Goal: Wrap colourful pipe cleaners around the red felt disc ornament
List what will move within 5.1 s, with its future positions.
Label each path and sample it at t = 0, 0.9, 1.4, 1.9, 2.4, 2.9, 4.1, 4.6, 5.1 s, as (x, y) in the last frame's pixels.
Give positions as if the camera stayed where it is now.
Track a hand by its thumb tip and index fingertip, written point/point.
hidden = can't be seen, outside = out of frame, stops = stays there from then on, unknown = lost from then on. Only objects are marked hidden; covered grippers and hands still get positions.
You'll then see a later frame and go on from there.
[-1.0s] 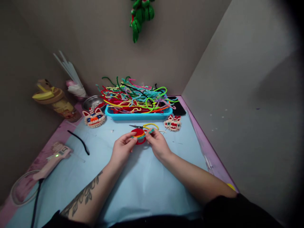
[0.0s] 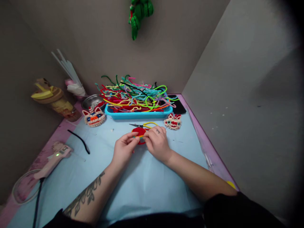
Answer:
left hand: (140, 138)/(138, 135) (138, 137)/(134, 132) (138, 138)/(135, 133) (140, 139)/(136, 134) (142, 141)/(137, 134) (140, 139)/(136, 132) (140, 137)/(130, 127) stops
right hand: (145, 137)/(145, 139) (145, 136)/(145, 135) (147, 133)/(145, 133) (147, 132)/(148, 130) (146, 131)/(146, 137) (146, 132)/(144, 137) (146, 132)/(147, 132) stops

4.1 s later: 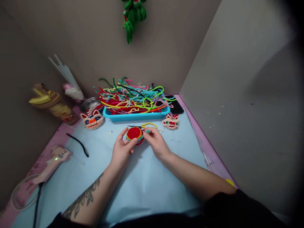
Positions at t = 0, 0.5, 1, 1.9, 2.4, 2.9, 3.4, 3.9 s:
left hand: (138, 139)/(128, 129) (138, 138)/(129, 128) (136, 138)/(128, 128) (136, 138)/(128, 128) (139, 140)/(130, 128) (136, 137)/(127, 129) (138, 138)/(128, 129) (133, 135)/(125, 128)
right hand: (144, 133)/(145, 133) (146, 133)/(146, 131) (146, 133)/(145, 133) (140, 140)/(138, 139) (134, 152)/(132, 141) (138, 143)/(142, 137) (141, 141)/(141, 143) (142, 138)/(144, 142)

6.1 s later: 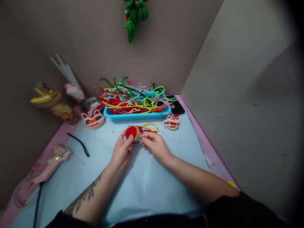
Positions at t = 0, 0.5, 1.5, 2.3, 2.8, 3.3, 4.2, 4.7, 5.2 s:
left hand: (134, 135)/(130, 130) (135, 135)/(132, 132) (140, 140)/(127, 128) (138, 139)/(128, 128) (139, 143)/(133, 130) (139, 140)/(130, 129) (137, 138)/(127, 129) (136, 137)/(127, 129) (131, 134)/(125, 127)
right hand: (142, 139)/(139, 138) (138, 142)/(140, 136) (141, 136)/(143, 139) (144, 137)/(142, 134) (142, 141)/(140, 142) (144, 139)/(143, 132) (142, 139)/(143, 137) stops

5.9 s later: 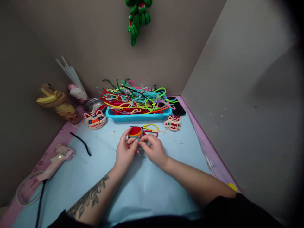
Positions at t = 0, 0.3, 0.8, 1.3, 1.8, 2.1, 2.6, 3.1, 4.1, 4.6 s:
left hand: (140, 140)/(131, 129) (143, 143)/(138, 132) (139, 138)/(130, 129) (138, 137)/(129, 128) (139, 138)/(131, 129) (140, 139)/(131, 129) (138, 138)/(130, 128) (139, 140)/(131, 129) (138, 142)/(133, 130) (136, 137)/(128, 127)
right hand: (141, 142)/(141, 144) (146, 137)/(144, 139) (142, 140)/(142, 136) (144, 139)/(144, 139) (142, 140)/(143, 141) (144, 139)/(146, 141) (144, 139)/(143, 140) (147, 140)/(145, 141) (147, 142)/(144, 143) (146, 136)/(144, 136)

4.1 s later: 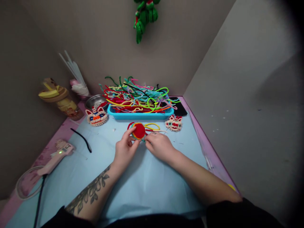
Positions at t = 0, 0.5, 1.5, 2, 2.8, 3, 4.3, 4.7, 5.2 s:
left hand: (140, 140)/(135, 128) (138, 135)/(129, 125) (138, 135)/(129, 125) (141, 137)/(132, 127) (143, 138)/(135, 128) (140, 138)/(132, 128) (142, 138)/(134, 129) (139, 136)/(131, 128) (142, 138)/(134, 130)
right hand: (148, 140)/(145, 142) (147, 134)/(146, 135) (150, 136)/(144, 134) (151, 132)/(148, 134) (147, 133)/(147, 135) (147, 133)/(148, 136) (145, 138)/(143, 139) (148, 138)/(148, 135) (144, 138)/(144, 139)

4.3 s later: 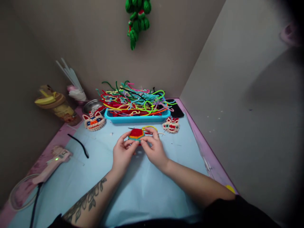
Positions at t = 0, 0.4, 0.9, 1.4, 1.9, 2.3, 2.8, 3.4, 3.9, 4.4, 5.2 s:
red disc ornament wrapped with pipe cleaners: (136, 134) (136, 134) (138, 134) (138, 134) (137, 135) (140, 138) (139, 138) (139, 136) (137, 135) (135, 133) (135, 150)
left hand: (139, 142)/(131, 133) (136, 139)/(128, 132) (139, 141)/(131, 134) (137, 139)/(129, 131) (137, 140)/(134, 133) (139, 141)/(137, 135) (139, 142)/(135, 135) (138, 142)/(132, 133) (137, 140)/(131, 135) (137, 144)/(129, 131) (137, 163)/(127, 142)
right hand: (142, 141)/(140, 143) (145, 141)/(145, 138) (141, 142)/(141, 143) (145, 139)/(145, 141) (144, 139)/(144, 138) (144, 141)/(141, 141) (144, 141)/(143, 143) (145, 140)/(144, 140) (146, 138)/(146, 141) (142, 140)/(142, 140) (140, 156)/(140, 155)

